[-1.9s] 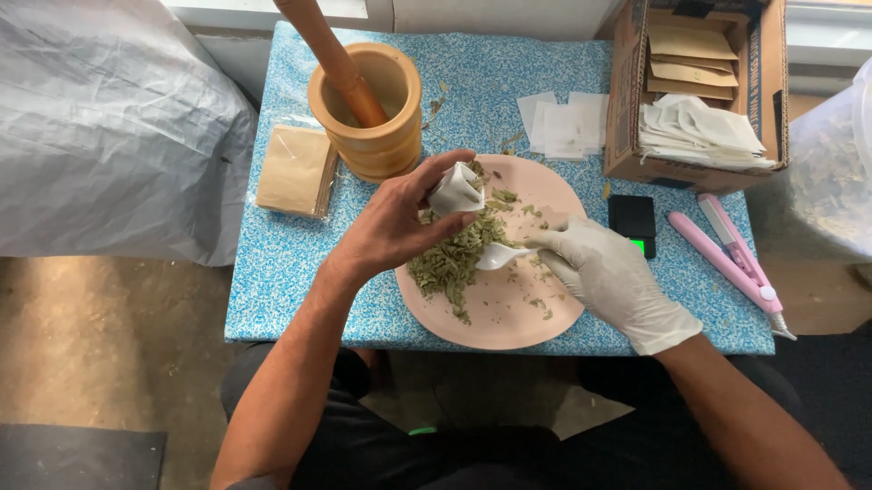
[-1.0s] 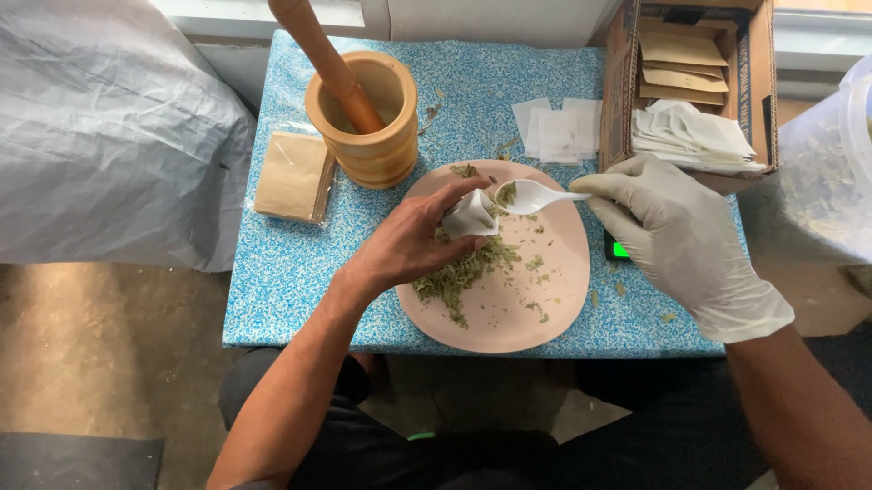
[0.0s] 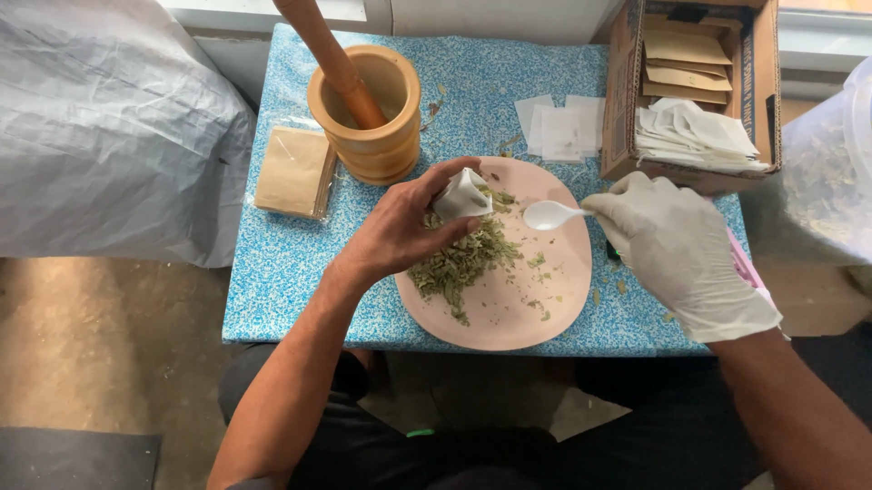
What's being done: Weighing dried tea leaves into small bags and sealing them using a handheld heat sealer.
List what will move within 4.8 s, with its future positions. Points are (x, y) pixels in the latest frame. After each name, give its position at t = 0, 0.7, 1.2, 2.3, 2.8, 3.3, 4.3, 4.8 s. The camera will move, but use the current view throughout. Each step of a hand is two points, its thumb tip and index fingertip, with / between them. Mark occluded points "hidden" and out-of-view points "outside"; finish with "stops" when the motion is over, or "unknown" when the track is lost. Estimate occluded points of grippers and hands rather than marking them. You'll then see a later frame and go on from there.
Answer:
white plastic spoon: (564, 214) (525, 229) (548, 207) (536, 185) (558, 201) (514, 263) (521, 263) (521, 263)
white tea bag with string: (462, 197) (461, 194) (465, 202) (476, 216) (475, 200) (481, 209) stops
left hand: (475, 225)/(480, 166) (469, 227)/(473, 157) (478, 229)/(482, 160) (487, 243)/(494, 181) (490, 226)/(490, 171) (495, 238)/(493, 172) (491, 245)/(491, 182) (498, 241)/(496, 175)
right hand: (593, 218)/(589, 199) (549, 229)/(541, 224) (584, 211)/(574, 203) (593, 174)/(570, 169) (592, 211)/(583, 192) (536, 272)/(533, 253) (521, 212)/(508, 187) (512, 214)/(502, 191)

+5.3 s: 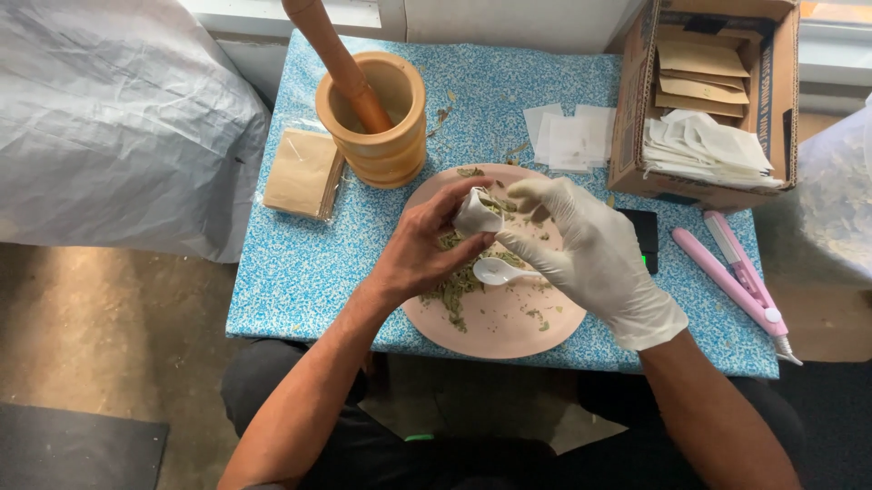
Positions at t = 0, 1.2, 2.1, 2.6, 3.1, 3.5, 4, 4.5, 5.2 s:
white tea bag with string: (477, 215) (498, 209) (502, 225) (508, 224) (503, 217) (504, 214) (500, 210) (496, 209) (483, 213)
left hand: (490, 240)/(486, 176) (479, 209)/(477, 199) (491, 225)/(488, 212) (492, 224)/(485, 213) (486, 219)/(478, 209) (487, 222)/(482, 211) (482, 218)/(476, 208) (489, 224)/(486, 205) (488, 221)/(478, 209)
right hand: (502, 234)/(510, 192) (526, 204)/(523, 197) (518, 216)/(512, 205) (527, 210)/(523, 199) (543, 192)/(525, 185) (521, 211)/(520, 204) (524, 202)/(516, 201) (494, 235)/(503, 225) (480, 241)/(488, 228)

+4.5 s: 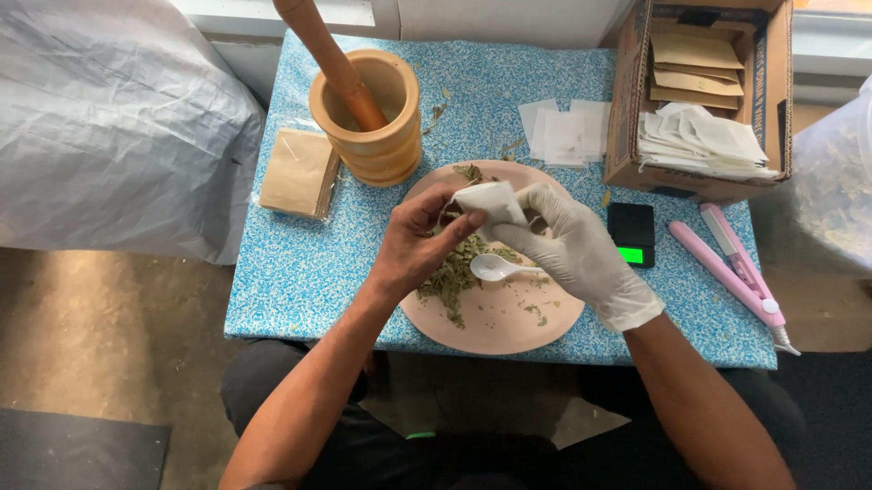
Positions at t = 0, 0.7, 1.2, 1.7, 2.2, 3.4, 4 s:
white tea bag with string: (490, 206) (478, 210) (482, 204) (483, 201) (490, 201) (505, 212) (488, 188)
left hand: (484, 220)/(480, 202) (483, 218)/(474, 206) (472, 202)/(482, 199) (474, 207)/(484, 193) (476, 208)/(479, 197) (499, 241)/(497, 194) (480, 216)/(476, 171)
right hand: (489, 231)/(498, 221) (475, 237)/(483, 225) (491, 233)/(502, 226) (489, 229)/(494, 218) (481, 210)/(483, 198) (505, 206)/(509, 199) (490, 227)/(488, 233)

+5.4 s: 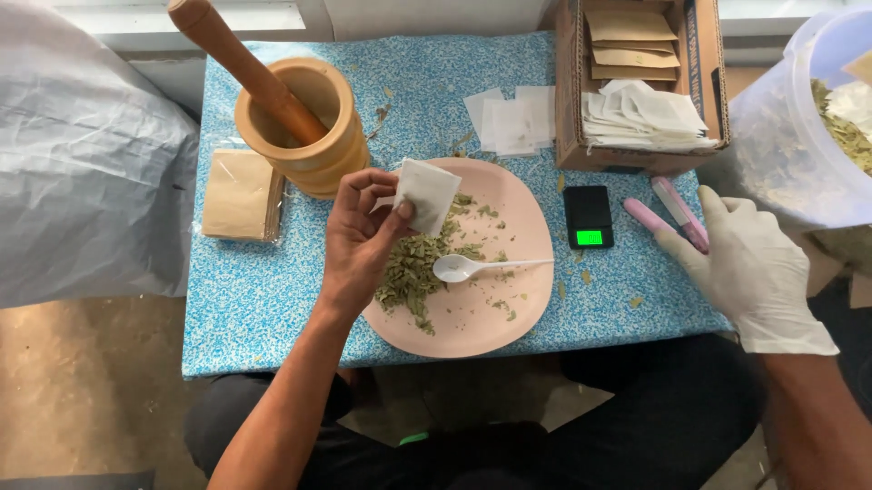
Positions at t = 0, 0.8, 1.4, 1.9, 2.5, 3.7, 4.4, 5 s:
white tea bag with string: (425, 196) (438, 211) (446, 219) (444, 216) (444, 232) (455, 235) (462, 249) (459, 248)
pink handheld heat sealer: (677, 225) (681, 232) (645, 224) (545, 209) (480, 207) (483, 214) (481, 226) (477, 223)
left hand: (408, 209)/(393, 184) (423, 223)/(413, 162) (430, 230)/(421, 167) (430, 230)/(411, 161) (434, 229)/(420, 168) (451, 237)/(428, 178) (453, 254)/(431, 174) (434, 242)/(450, 231)
right hand: (647, 228)/(708, 224) (679, 254)/(696, 230) (651, 254)/(650, 196) (536, 227)/(524, 196) (486, 236)/(477, 197) (488, 239)/(478, 206) (491, 248)/(478, 206) (490, 249)/(476, 202)

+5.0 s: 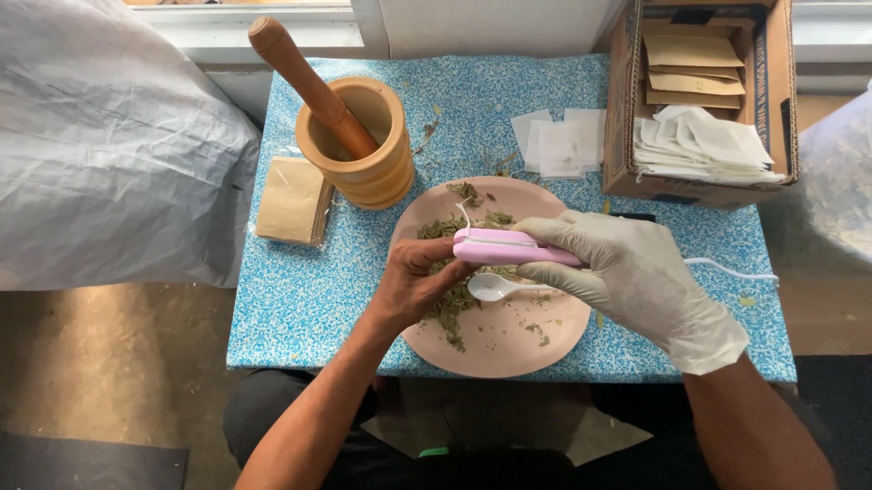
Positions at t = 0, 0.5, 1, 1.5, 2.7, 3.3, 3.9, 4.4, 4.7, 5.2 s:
white tea bag with string: (496, 268) (496, 272) (497, 267) (496, 264) (484, 253) (491, 259) (491, 259) (491, 256) (485, 250) (489, 247)
pink handheld heat sealer: (518, 248) (517, 250) (516, 247) (513, 244) (492, 233) (498, 238) (510, 242) (507, 238) (508, 229) (512, 223)
left hand: (472, 260)/(488, 250) (479, 264)/(491, 251) (481, 262)/(493, 247) (474, 261)/(481, 225) (463, 247)/(469, 218) (467, 249)/(475, 225) (468, 255)/(476, 223) (471, 255)/(478, 220) (477, 256)/(481, 228) (472, 246)/(484, 233)
right hand: (528, 273)/(517, 224) (523, 277)/(515, 230) (520, 274)/(514, 227) (521, 270)/(516, 224) (522, 253)/(484, 222) (525, 259)/(500, 222) (519, 269)/(512, 215) (518, 257)/(512, 217) (516, 253)/(514, 211) (520, 247)/(516, 203)

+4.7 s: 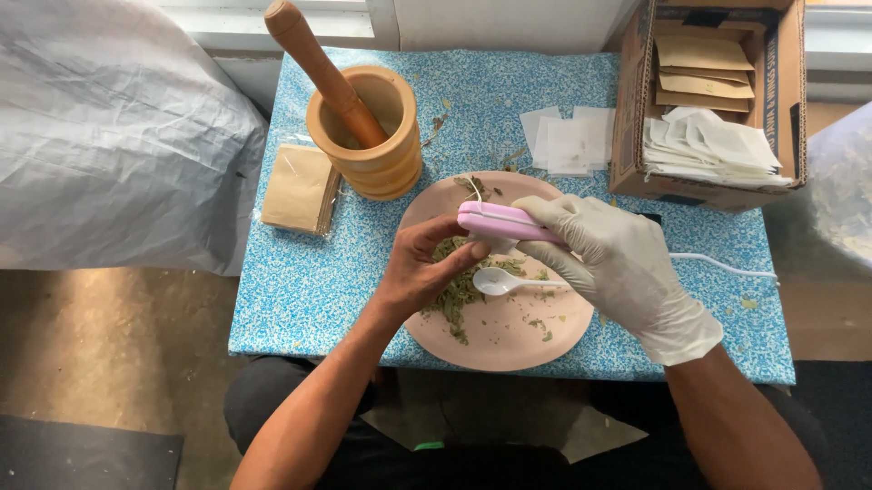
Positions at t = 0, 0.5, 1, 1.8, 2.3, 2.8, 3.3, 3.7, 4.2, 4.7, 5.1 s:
white tea bag with string: (493, 244) (498, 241) (498, 240) (515, 211) stops
pink handheld heat sealer: (518, 223) (521, 218) (522, 219) (541, 186) (540, 188) (542, 182) stops
left hand: (485, 249)/(490, 222) (481, 240)/(493, 227) (481, 242)/(493, 230) (499, 216)/(515, 187) (513, 197)/(521, 195) (518, 200)/(526, 187) (507, 204)/(516, 182) (504, 201)/(519, 180) (504, 203)/(512, 183) (505, 203)/(508, 186) (506, 200)/(522, 184)
right hand: (525, 247)/(524, 205) (529, 241)/(526, 198) (534, 241)/(530, 194) (552, 212)/(545, 160) (545, 210)/(544, 163) (555, 202)/(552, 153) (558, 209)/(552, 157) (553, 212)/(549, 159) (554, 213)/(548, 159) (553, 217)/(550, 162) (552, 215)/(540, 167)

